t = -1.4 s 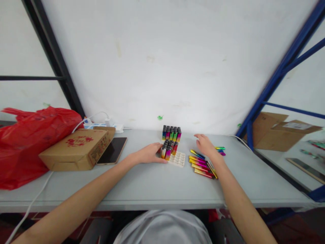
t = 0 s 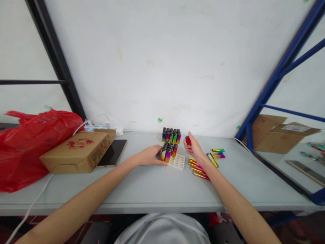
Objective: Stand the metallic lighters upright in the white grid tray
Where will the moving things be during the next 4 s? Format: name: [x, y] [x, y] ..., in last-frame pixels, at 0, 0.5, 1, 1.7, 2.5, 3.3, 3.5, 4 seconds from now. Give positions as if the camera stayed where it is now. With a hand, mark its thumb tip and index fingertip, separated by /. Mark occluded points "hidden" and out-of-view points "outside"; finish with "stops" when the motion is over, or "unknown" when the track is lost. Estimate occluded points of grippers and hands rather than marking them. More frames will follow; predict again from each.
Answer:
red and gold lighter: [188, 141] [185, 144] [176, 150] [174, 153] stops
magenta and gold lighter: [193, 161] [193, 161] [193, 161] [193, 161] [193, 161] [200, 149] [199, 150] [191, 149]
magenta and gold lighter: [196, 165] [196, 165] [196, 165] [196, 165] [196, 165] [199, 152] [199, 152] [189, 150]
blue and gold lighter: [196, 156] [196, 156] [196, 156] [196, 156] [196, 156] [200, 147] [200, 148] [196, 149]
silver and gold lighter: [213, 160] [213, 160] [213, 160] [213, 160] hidden hidden [213, 160] [200, 160]
red and gold lighter: [199, 170] [199, 170] [199, 170] [199, 170] [199, 170] [198, 154] [198, 155] [192, 158]
red and gold lighter: [202, 176] [202, 176] [202, 176] [202, 176] [202, 176] [197, 158] [197, 159] [189, 160]
right hand: [186, 133]/[186, 144] [183, 134]/[183, 147] [176, 142]/[178, 145] [173, 151]/[173, 149] [193, 157]/[192, 150] [202, 149]/[204, 143] [213, 147]/[214, 143] [200, 148]/[198, 145]

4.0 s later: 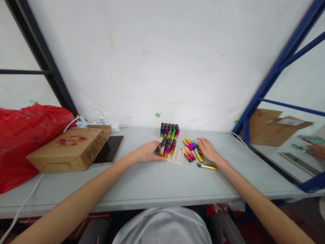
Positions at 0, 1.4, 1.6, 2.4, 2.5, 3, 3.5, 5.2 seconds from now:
magenta and gold lighter: [189, 144] [186, 138] [186, 139] [185, 141] [184, 140] [177, 147] [173, 148] [172, 150]
magenta and gold lighter: [187, 145] [186, 146] [186, 146] hidden hidden hidden hidden [190, 138]
silver and gold lighter: [207, 166] [214, 168] stops
right hand: [198, 143]/[196, 140] [186, 128]/[185, 133] unknown

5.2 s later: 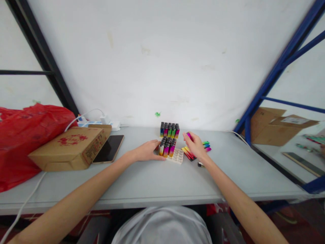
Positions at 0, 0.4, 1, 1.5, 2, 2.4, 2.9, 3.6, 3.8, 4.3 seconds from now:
magenta and gold lighter: [190, 137] [187, 140] [188, 140] [186, 142] [185, 139] [178, 148] [172, 150] [170, 152] stops
blue and gold lighter: [194, 142] [194, 142] [194, 142] [194, 142] [194, 142] [194, 142] [194, 142] [195, 141] [195, 141] [190, 135]
right hand: [183, 134]/[186, 141] [181, 139]/[186, 146] [181, 139]/[186, 146] [178, 140]/[185, 147] [179, 138]/[180, 142] [172, 148]/[174, 151] [169, 153]/[172, 151] [186, 136]/[186, 137] [194, 142]/[197, 140] [189, 134]/[190, 135]

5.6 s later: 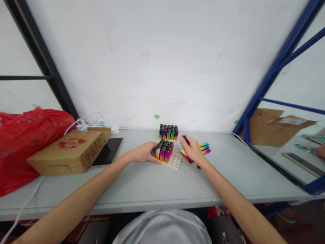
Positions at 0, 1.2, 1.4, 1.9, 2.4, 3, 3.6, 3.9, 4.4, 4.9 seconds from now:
blue and gold lighter: [186, 140] [176, 149] stops
silver and gold lighter: [197, 156] [197, 156] [197, 156] [197, 156] [196, 157] [191, 146] [188, 143] [186, 142] [183, 140] [179, 150]
green and gold lighter: [203, 144] [203, 144] [203, 144] [197, 143] [194, 144] stops
left hand: [163, 164]/[160, 152] [162, 164]/[160, 152] [162, 164]/[161, 152] [162, 164]/[162, 152] [162, 164]/[161, 152] [162, 164]/[162, 151] [164, 165]/[167, 149] stops
right hand: [180, 137]/[183, 145] [178, 145]/[181, 150] [199, 135]/[199, 137] [193, 146]/[197, 139] [192, 151]/[195, 151] [188, 141]/[188, 143] unknown

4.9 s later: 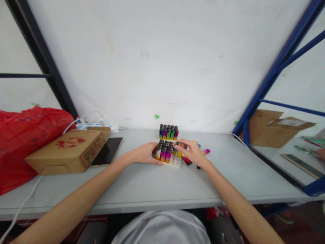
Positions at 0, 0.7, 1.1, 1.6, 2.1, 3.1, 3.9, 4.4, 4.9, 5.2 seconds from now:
red and gold lighter: [189, 156] [189, 156] [189, 156] [188, 156] [188, 143] [187, 141] [185, 143] [176, 149] [174, 151] [174, 151]
right hand: [175, 146]/[175, 146] [174, 150]/[174, 149] [190, 137]/[189, 137] [185, 153]/[188, 152] [186, 144]/[187, 145] [185, 134]/[187, 146] [184, 135]/[180, 143] [175, 144]/[177, 148] [171, 149]/[177, 153] [183, 139]/[186, 148]

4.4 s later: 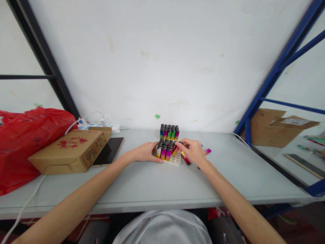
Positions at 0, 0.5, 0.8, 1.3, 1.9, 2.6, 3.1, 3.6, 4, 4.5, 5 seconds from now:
purple and gold lighter: [207, 152] [207, 152] [207, 152] [207, 150] [205, 138] [191, 136] [189, 144] [187, 141] [180, 150] [175, 153] [175, 153]
right hand: [176, 144]/[178, 148] [172, 149]/[177, 153] [184, 139]/[187, 148] [199, 151]/[204, 144] [199, 143]/[200, 136] [187, 137]/[187, 134] [181, 140]/[190, 149] [181, 139]/[184, 146] [177, 146]/[177, 152] [173, 151]/[173, 152] [173, 150]/[173, 151]

